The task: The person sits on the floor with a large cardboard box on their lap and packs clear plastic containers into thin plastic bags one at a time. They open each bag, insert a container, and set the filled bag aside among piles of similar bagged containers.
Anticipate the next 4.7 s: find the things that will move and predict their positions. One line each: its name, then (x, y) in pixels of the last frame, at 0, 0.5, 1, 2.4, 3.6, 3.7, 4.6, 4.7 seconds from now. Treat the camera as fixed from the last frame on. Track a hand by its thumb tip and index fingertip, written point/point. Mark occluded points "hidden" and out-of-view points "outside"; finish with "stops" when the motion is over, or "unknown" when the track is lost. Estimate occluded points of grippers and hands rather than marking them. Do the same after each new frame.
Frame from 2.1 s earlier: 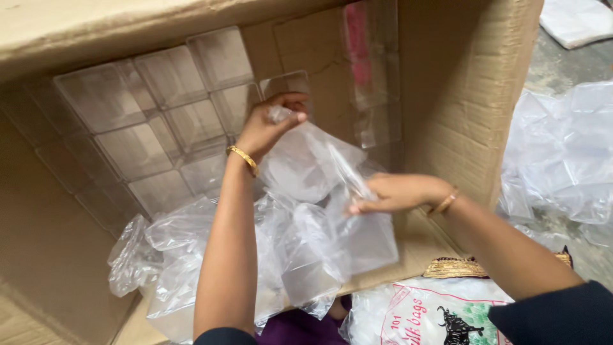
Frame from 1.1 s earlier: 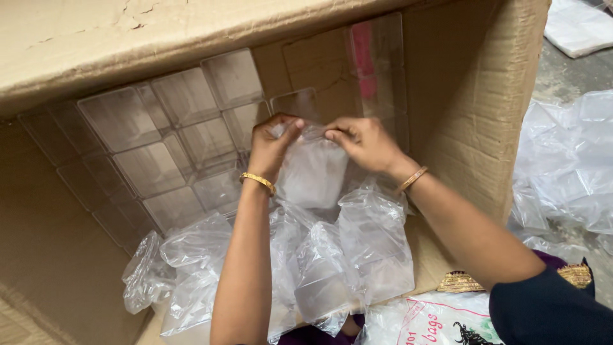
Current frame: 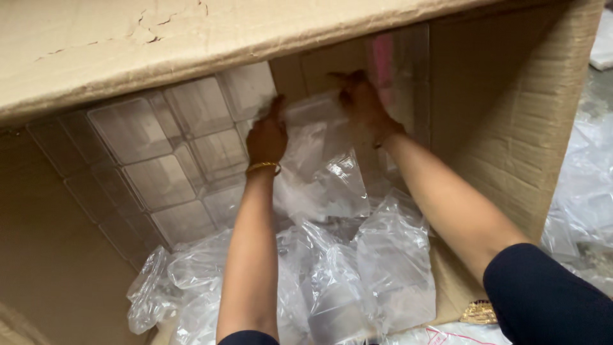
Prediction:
stack of thin plastic bags: (302, 182) (315, 195) (312, 209) (336, 211) (328, 231) (334, 233) (335, 231) (341, 234)
clear plastic container with bag: (314, 120) (323, 141) (329, 155) outside stops
clear plastic container with bag: hidden hidden hidden hidden (331, 180) (338, 184) (391, 245) (422, 241)
left hand: (280, 123)/(281, 100) (292, 130)/(298, 126) (295, 134)/(292, 129) (343, 153)/(332, 155) (301, 173)/(298, 157) (307, 169)/(304, 156) (357, 153)/(349, 154) (368, 159)/(360, 159)
right hand: (334, 89)/(324, 74) (354, 113)/(346, 110) (351, 128)/(343, 128) (369, 163)/(364, 160) (360, 164)/(344, 154) (369, 160)/(355, 147) (367, 182)/(366, 199) (403, 188)/(385, 192)

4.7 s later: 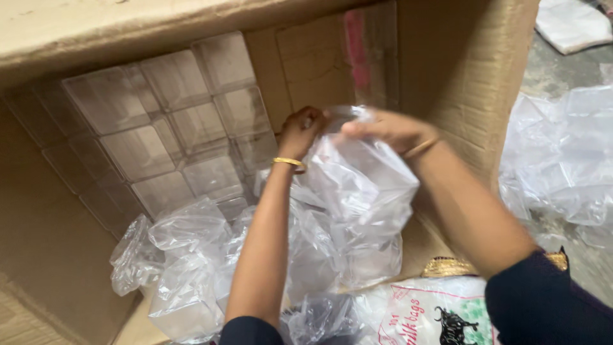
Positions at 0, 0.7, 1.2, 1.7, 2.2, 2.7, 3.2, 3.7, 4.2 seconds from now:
stack of thin plastic bags: (305, 187) (222, 223) (241, 233) (237, 235) (260, 266) outside outside outside outside
bunch of bagged clear containers: (326, 254) (326, 254) (347, 249) (347, 246) (359, 258) (335, 265) (325, 262) (313, 262) (301, 267)
left hand: (328, 115)/(322, 118) (293, 216)/(288, 192) (324, 226)/(326, 200) (321, 218)/(317, 206) (335, 222)/(330, 203) (257, 335)/(254, 312) (268, 269)/(264, 258) (243, 254)/(247, 242) (233, 235)/(229, 229)
right hand: (351, 133)/(339, 141) (374, 228)/(364, 181) (379, 247)/(374, 226) (364, 227)/(360, 204) (347, 245)/(346, 205) (328, 259)/(332, 246) (300, 291)/(280, 246) (289, 283)/(283, 270) (286, 278)/(284, 266)

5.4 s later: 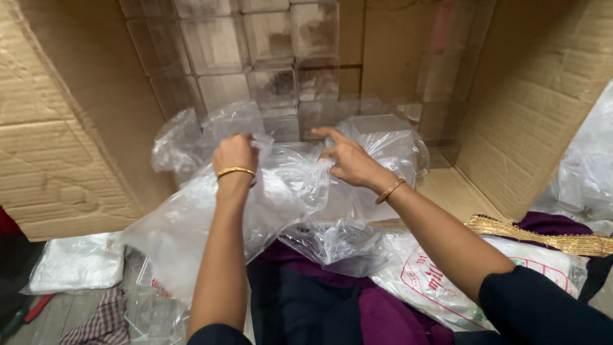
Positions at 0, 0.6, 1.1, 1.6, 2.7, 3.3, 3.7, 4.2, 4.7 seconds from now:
stack of thin plastic bags: (187, 230) (232, 206) (230, 207) (223, 214) (224, 225) (381, 265) (530, 274) (581, 220) (546, 234)
bunch of bagged clear containers: (335, 177) (305, 169) (304, 172) (299, 171) (329, 175) (578, 225) outside outside outside
left hand: (253, 148)/(250, 140) (303, 155)/(300, 141) (302, 158)/(303, 151) (195, 149)/(188, 133) (326, 159)/(329, 152) (561, 302)/(595, 263) outside outside outside
right hand: (334, 171)/(319, 163) (318, 164)/(305, 158) (313, 167)/(303, 159) (306, 173)/(301, 161) (335, 161)/(336, 153) (551, 237)/(536, 217) outside outside outside

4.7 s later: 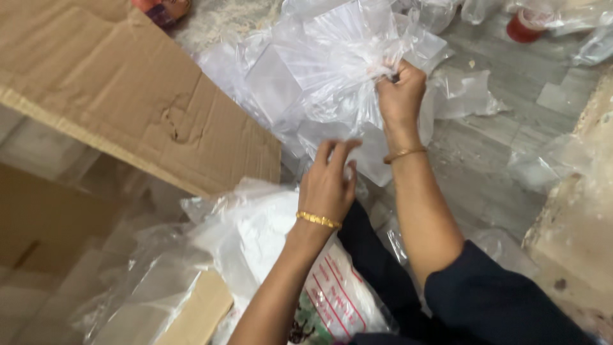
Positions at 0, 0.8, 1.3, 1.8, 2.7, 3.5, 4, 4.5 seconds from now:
stack of thin plastic bags: (259, 230) (261, 247) (238, 273) outside (180, 322) (161, 331) outside outside
bunch of bagged clear containers: (345, 81) (345, 53) (338, 55) (338, 55) hidden hidden hidden hidden
bunch of bagged clear containers: hidden hidden hidden (210, 260) (209, 243) (179, 269) (173, 275) (163, 293)
left hand: (352, 167)/(357, 145) (350, 179)/(351, 164) (323, 207)/(327, 194) (147, 322)/(139, 308) (138, 282)/(111, 275) (105, 292)/(96, 283) (120, 303)/(112, 292) outside
right hand: (378, 75)/(374, 64) (350, 53)/(354, 38) (323, 64)/(328, 38) (174, 219)/(165, 208) (179, 237)/(176, 238) (162, 268)/(143, 259) (160, 281)/(160, 273) (166, 287)/(163, 279)

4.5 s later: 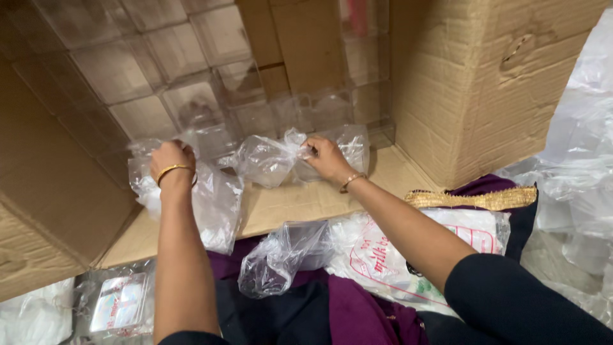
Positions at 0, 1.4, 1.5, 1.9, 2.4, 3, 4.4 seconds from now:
stack of thin plastic bags: (211, 206) (261, 216) (246, 243) (229, 266) (231, 254) (282, 222) (282, 167)
clear plastic container with bag: (285, 257) (285, 257) (285, 257) (285, 257) (311, 247) (307, 227) (424, 209)
bunch of bagged clear containers: (302, 158) (283, 148) (279, 151) (275, 161) (271, 167) (307, 184) (401, 189)
left hand: (188, 147)/(179, 141) (276, 170)/(280, 157) (275, 202)/(272, 192) (277, 273)/(264, 255) (288, 258)/(281, 246) (295, 155)/(286, 151) (266, 116)/(268, 106)
right hand: (301, 157)/(303, 150) (295, 139)/(294, 134) (300, 136)/(299, 133) (302, 139)/(300, 134) (297, 150)/(294, 146) (301, 170)/(287, 155) (493, 161)/(488, 155)

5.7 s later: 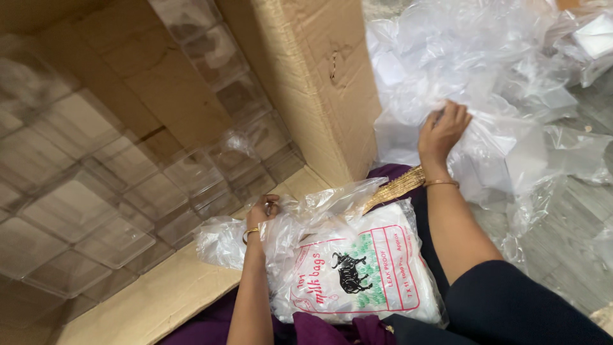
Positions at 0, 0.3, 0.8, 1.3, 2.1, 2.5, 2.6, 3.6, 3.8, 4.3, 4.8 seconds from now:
stack of thin plastic bags: (239, 241) (239, 242) (230, 230) (216, 284) (208, 303) (211, 300) (214, 301) (217, 296) stops
clear plastic container with bag: (498, 153) (485, 123) hidden hidden hidden hidden hidden hidden hidden hidden hidden
bunch of bagged clear containers: (469, 149) (453, 118) (449, 126) (449, 126) hidden hidden hidden hidden hidden hidden hidden
left hand: (277, 199)/(277, 191) (278, 197)/(278, 188) (191, 183)/(195, 178) (203, 190)/(211, 198) (209, 207)/(224, 207) (211, 207)/(225, 206) (211, 205)/(225, 205) (214, 203)/(228, 204) stops
right hand: (439, 107)/(442, 100) (411, 95)/(414, 81) (361, 100)/(378, 62) (266, 176)/(258, 181) (262, 189)/(258, 196) (260, 185)/(257, 195) stops

